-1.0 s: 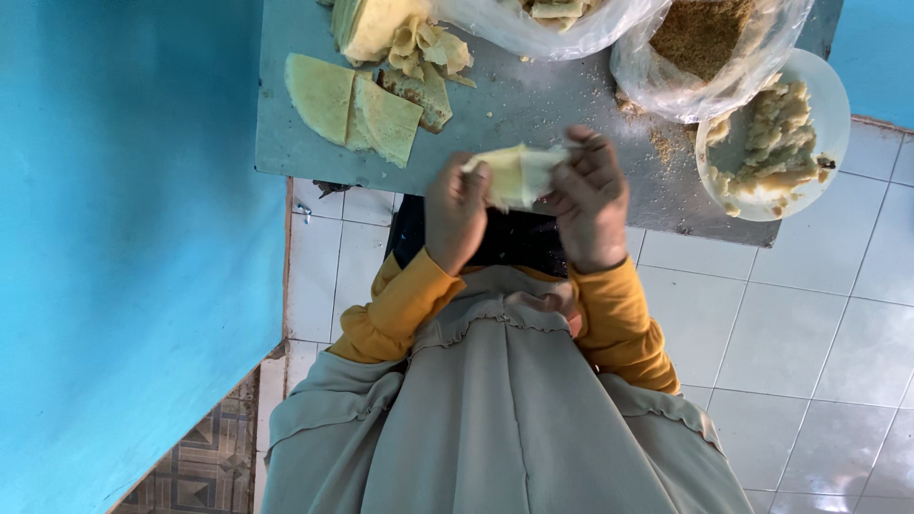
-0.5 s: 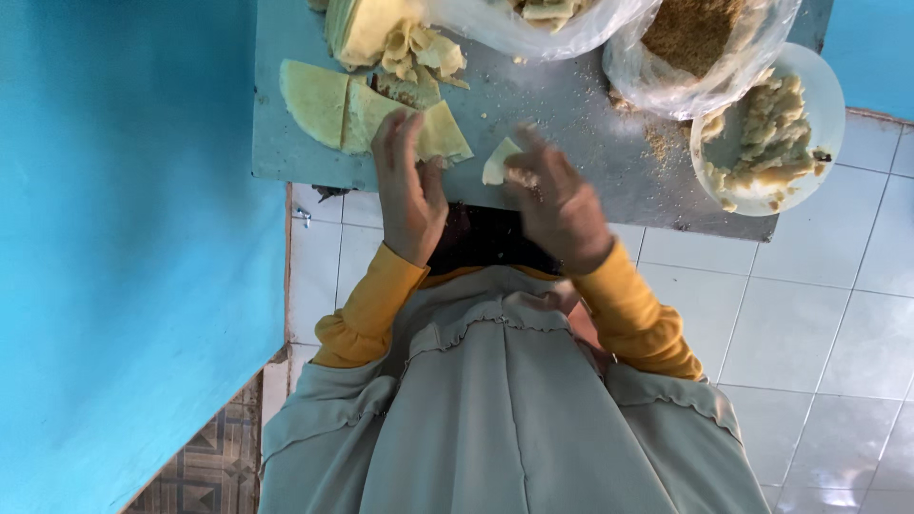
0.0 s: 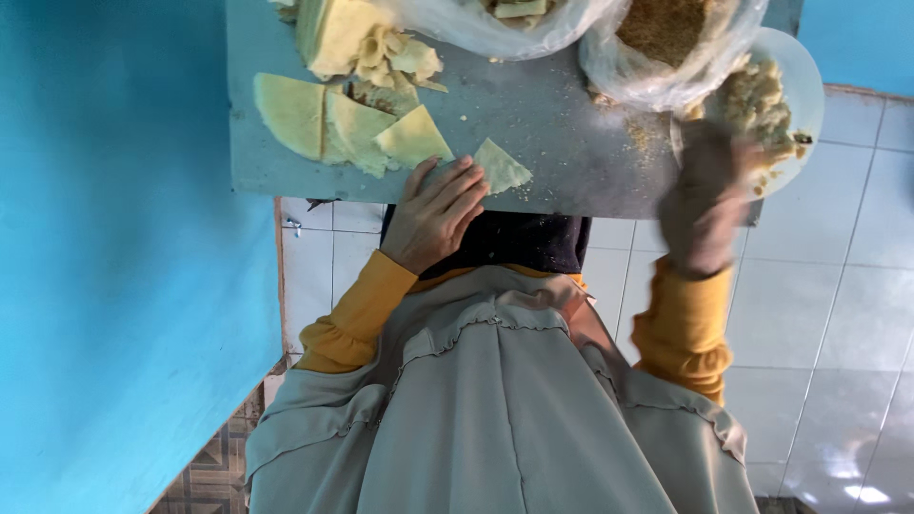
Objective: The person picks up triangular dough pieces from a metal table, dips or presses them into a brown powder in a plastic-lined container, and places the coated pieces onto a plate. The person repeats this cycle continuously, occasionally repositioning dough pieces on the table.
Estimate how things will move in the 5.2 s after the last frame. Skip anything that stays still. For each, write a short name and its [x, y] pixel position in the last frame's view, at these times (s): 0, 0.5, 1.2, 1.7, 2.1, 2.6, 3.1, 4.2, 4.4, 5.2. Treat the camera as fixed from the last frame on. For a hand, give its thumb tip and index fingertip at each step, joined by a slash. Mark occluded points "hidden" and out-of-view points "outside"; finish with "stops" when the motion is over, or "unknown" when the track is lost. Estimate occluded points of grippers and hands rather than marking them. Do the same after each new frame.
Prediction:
pale triangular dough wrapper: [500, 167] [500, 167] [500, 167] [489, 167] [502, 165] [497, 166] [498, 164] [498, 159] [493, 154] [492, 148]
left hand: [479, 207]/[485, 184] [481, 210]/[488, 182] [481, 208]/[488, 181] [484, 199]/[479, 185] [481, 171]/[474, 169] [457, 176]/[463, 162] [460, 176]/[467, 163] [478, 198]/[493, 171] [483, 187]/[491, 169] [483, 172]/[485, 155]
right hand: [745, 174]/[730, 130] [754, 132]/[732, 82] [586, 151]/[552, 143] [523, 171]/[500, 139] [680, 45]/[657, 41] [627, 19]/outside [527, 134]/[531, 124] [528, 166]/[522, 116] [522, 167]/[514, 119] [505, 166]/[500, 126]

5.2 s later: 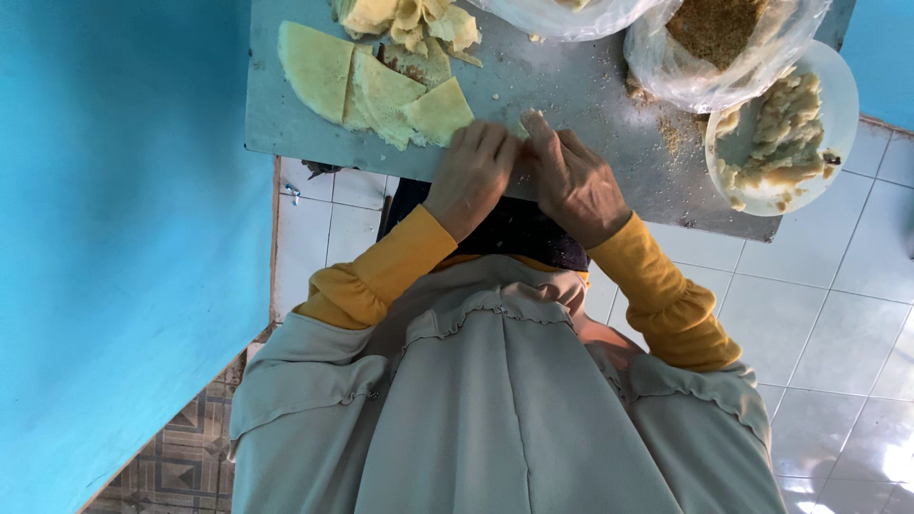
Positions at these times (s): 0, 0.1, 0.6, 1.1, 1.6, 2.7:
pale triangular dough wrapper: [520, 136] [520, 136] [519, 136] [519, 137] [519, 117] hidden
left hand: [505, 160]/[510, 143] [503, 151]/[508, 139] [498, 159]/[508, 144] [507, 176]/[503, 142] [453, 113]/[441, 73] [422, 104]/[425, 78]
right hand: [531, 156]/[534, 114] [532, 137]/[532, 88] [529, 152]/[531, 113] [537, 167]/[535, 126] [579, 129]/[556, 59] [450, 131]/[486, 49]

